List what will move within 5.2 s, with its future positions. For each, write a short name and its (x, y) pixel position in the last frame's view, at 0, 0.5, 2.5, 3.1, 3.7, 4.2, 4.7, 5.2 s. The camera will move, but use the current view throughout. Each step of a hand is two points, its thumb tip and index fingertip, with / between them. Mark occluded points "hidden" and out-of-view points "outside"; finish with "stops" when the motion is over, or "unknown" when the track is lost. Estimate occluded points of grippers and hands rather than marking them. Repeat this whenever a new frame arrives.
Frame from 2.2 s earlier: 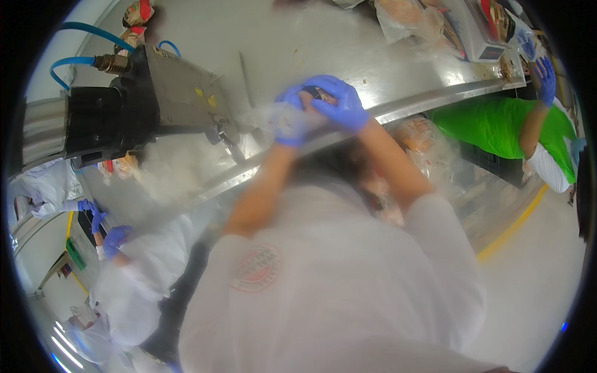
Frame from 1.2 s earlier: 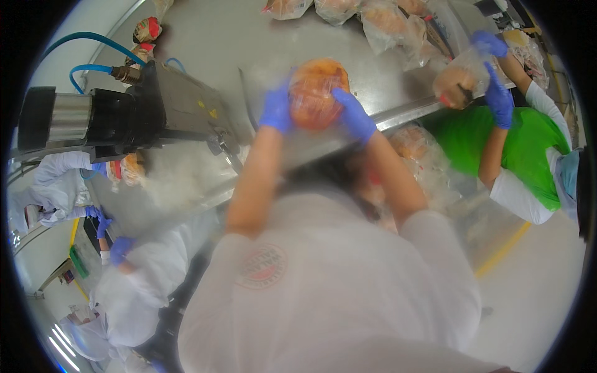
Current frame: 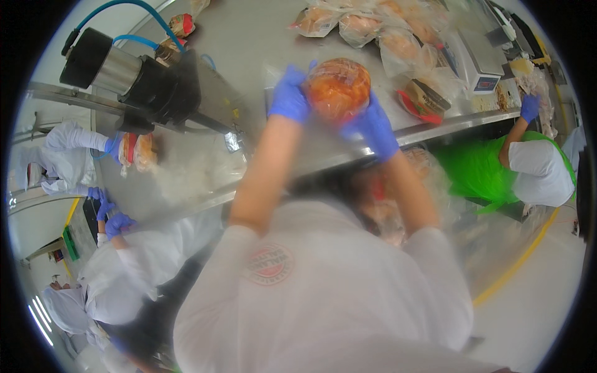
bagged ham with red and gold label: (338, 90) (326, 103) (165, 167) (155, 140) stops
bagged ham with red and gold label: (424, 100) (424, 100) (424, 100) (386, 106) (323, 133) (324, 131) (336, 127) (321, 128)
left hand: (297, 69)/(311, 65) (281, 99)/(295, 102) (142, 169)/(139, 163) (215, 157)/(218, 141) (315, 88)/(319, 93) (328, 128)/(322, 103) (341, 111)/(341, 107) (327, 119)/(320, 117)
right hand: (348, 122)/(369, 78) (333, 116)/(343, 80) (428, 72)/(446, 74) (394, 81)/(396, 88) (346, 125)/(344, 104) (319, 112)/(314, 101) (344, 110)/(345, 95) (328, 119)/(327, 111)

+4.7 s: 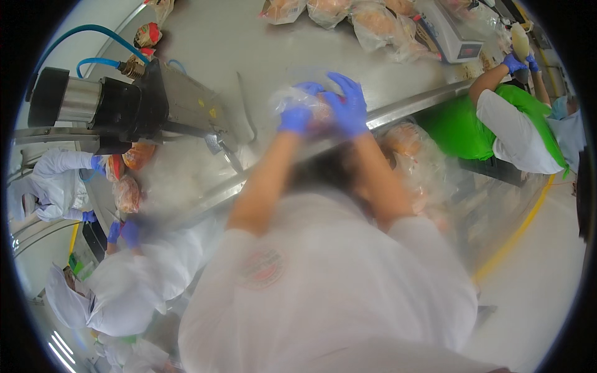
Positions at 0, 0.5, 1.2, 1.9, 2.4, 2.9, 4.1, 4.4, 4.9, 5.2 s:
bagged ham with red and gold label: (317, 112) (304, 117) (303, 112) (314, 84) (313, 86) (293, 119) (264, 123) (261, 119) (178, 177) (139, 154)
left hand: (320, 95)/(320, 91) (307, 105)/(299, 104) (278, 94)/(282, 95) (257, 64)/(268, 73) (257, 67)/(267, 66) (239, 107)/(252, 117) (216, 128)/(214, 129) (212, 131)/(218, 134) (150, 182)/(149, 183) (131, 169)/(133, 174)
right hand: (323, 93)/(322, 78) (307, 105)/(305, 97) (322, 126)/(309, 107) (327, 112)/(345, 73) (335, 102)/(352, 66) (307, 113)/(291, 102) (261, 115)/(259, 108) (263, 107)/(255, 109) (380, 74)/(402, 73) (420, 56)/(433, 52)

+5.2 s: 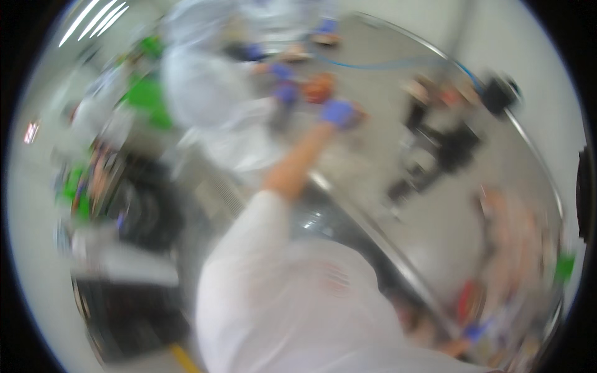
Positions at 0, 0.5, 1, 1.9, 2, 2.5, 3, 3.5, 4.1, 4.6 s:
bagged ham with red and gold label: (469, 300) hidden hidden (423, 253) (423, 252) (418, 244) (417, 245) (425, 246) (415, 253) (427, 229)
left hand: (347, 114)/(342, 117) (394, 199)/(404, 189) (430, 268)/(442, 242) (433, 248)/(437, 231) (434, 246)/(432, 239) (445, 225)/(447, 221) (440, 243)/(451, 233) (434, 231)/(435, 230) (436, 241)/(434, 244) (413, 202)/(415, 207)
right hand: (489, 303)/(495, 309) (482, 280)/(488, 279) (442, 232)/(450, 223) (453, 250)/(445, 250) (450, 248)/(452, 243) (471, 243)/(467, 227) (440, 234)/(444, 230) (446, 248)/(450, 243) (438, 252)/(441, 245) (433, 257)/(448, 245)

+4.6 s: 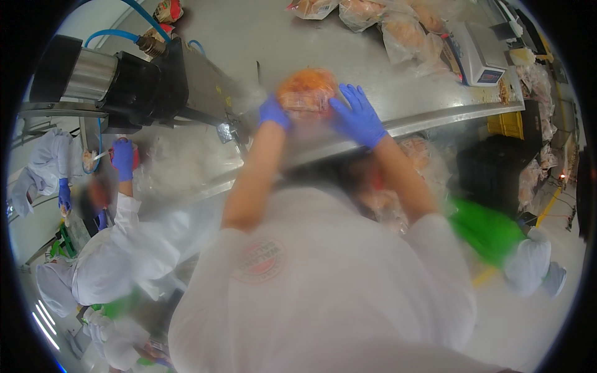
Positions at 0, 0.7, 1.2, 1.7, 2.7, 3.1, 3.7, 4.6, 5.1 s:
bagged ham with red and gold label: (308, 94) (342, 86) (339, 87) (322, 112) (247, 138) (246, 118) (243, 133) (228, 119) (221, 159)
left hand: (270, 94)/(279, 94) (296, 52)/(318, 55) (298, 68)/(314, 66) (289, 88)/(296, 87) (239, 131)/(241, 127) (235, 117)/(234, 118) (237, 120)/(235, 123) (241, 137)/(247, 134) (161, 167)/(163, 186)
right hand: (333, 116)/(327, 96) (356, 83)/(339, 73) (349, 101)/(359, 68) (334, 122)/(344, 85) (285, 116)/(283, 105) (280, 90)/(280, 87) (289, 107)/(277, 109) (293, 98)/(275, 96) (358, 77)/(382, 62)

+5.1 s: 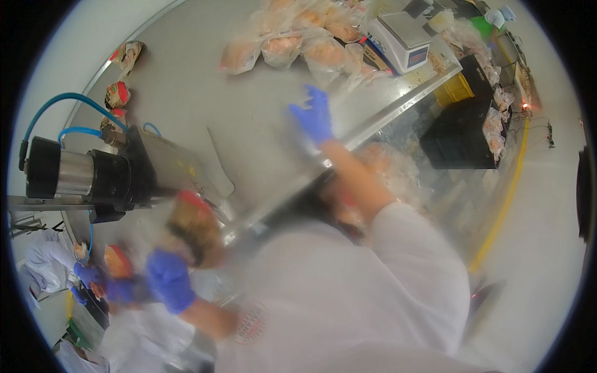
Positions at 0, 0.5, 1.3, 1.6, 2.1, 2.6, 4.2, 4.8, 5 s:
bagged ham with red and gold label: (194, 230) (124, 237) (116, 234) stops
bagged ham with red and gold label: (324, 56) (317, 55) (254, 132) (258, 134) (279, 146) (289, 144) (262, 153) (269, 126) (257, 119)
left hand: (147, 251)/(155, 268) (126, 240)/(126, 234) (269, 141)/(243, 133) (268, 140)/(254, 131) (252, 130)/(255, 124) (278, 153)/(272, 144) (239, 143)/(247, 143) (236, 130)/(244, 126) (230, 114)/(239, 117)
right hand: (292, 111)/(308, 88) (325, 73)/(320, 69) (284, 109)/(279, 96) (270, 127)/(268, 109) (262, 143)/(258, 129) (250, 152)/(251, 150) (267, 139)/(266, 126) (284, 106)/(278, 105) (258, 110)/(258, 95)

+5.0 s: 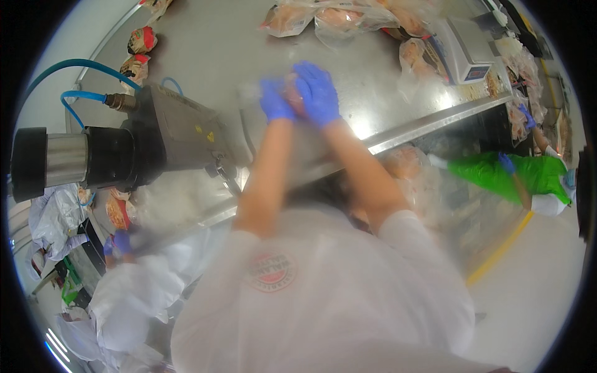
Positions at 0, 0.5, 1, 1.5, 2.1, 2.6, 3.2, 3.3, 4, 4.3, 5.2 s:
bagged ham with red and gold label: (296, 94) (306, 88) (287, 117) (305, 114) (324, 93) (325, 111) (319, 149) (315, 150) (256, 159) (257, 145) (254, 148)
left hand: (265, 80)/(275, 86) (268, 69)/(274, 78) (260, 99)/(270, 111) (270, 99)/(287, 99) (272, 59)/(276, 59) (278, 72)/(283, 73) (269, 124)/(278, 121) (259, 129)/(273, 128) (215, 161)/(220, 162) (216, 147)/(214, 148) (226, 163)/(232, 165)
right hand: (298, 84)/(301, 67) (318, 66)/(321, 57) (293, 119)/(291, 105) (330, 130)/(314, 120) (358, 83)/(336, 80) (353, 103)/(348, 84) (345, 150)/(323, 121) (338, 133)/(312, 133) (283, 156)/(263, 147) (274, 143)/(265, 126) (250, 154)/(242, 142)

